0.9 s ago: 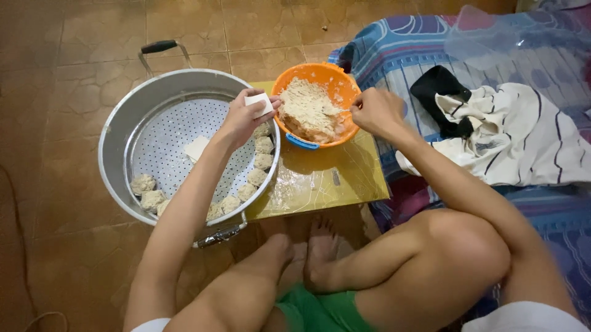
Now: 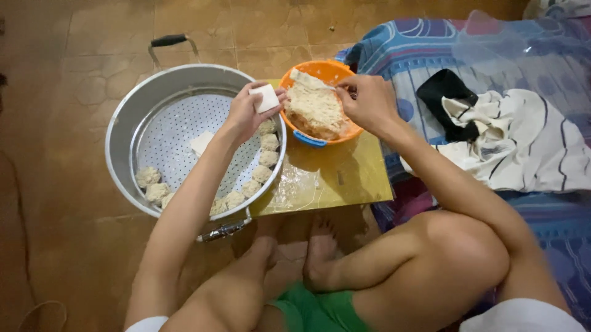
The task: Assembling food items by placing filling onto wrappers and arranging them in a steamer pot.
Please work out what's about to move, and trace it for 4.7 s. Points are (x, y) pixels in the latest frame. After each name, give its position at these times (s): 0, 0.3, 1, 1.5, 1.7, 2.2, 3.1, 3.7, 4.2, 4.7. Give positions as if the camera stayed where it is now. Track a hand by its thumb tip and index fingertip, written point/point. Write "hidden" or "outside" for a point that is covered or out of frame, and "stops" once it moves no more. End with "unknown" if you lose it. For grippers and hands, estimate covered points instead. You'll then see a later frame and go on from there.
white square dumpling wrapper: (264, 98) (268, 91) (261, 87) (245, 80) (252, 82) (255, 82) (252, 82) (259, 91) (264, 95) (269, 99)
metal fork: (326, 87) (295, 88) (292, 94) (299, 84) (287, 89) (283, 88) (285, 89) (355, 104) (342, 105) (338, 104)
left hand: (262, 95)/(266, 82) (259, 86)/(268, 73) (266, 88)/(261, 68) (244, 78)/(243, 61) (253, 79)/(254, 59) (254, 79)/(251, 52) (249, 81)/(248, 60) (257, 90)/(257, 68) (264, 97)/(260, 75) (267, 99)/(269, 82)
right hand: (339, 91)/(335, 86) (323, 98)/(313, 93) (320, 109)/(300, 102) (330, 97)/(311, 88) (323, 102)/(302, 93) (323, 97)/(297, 89) (329, 100)/(300, 91) (372, 99)/(376, 112) (361, 107)/(368, 119) (357, 103)/(363, 116)

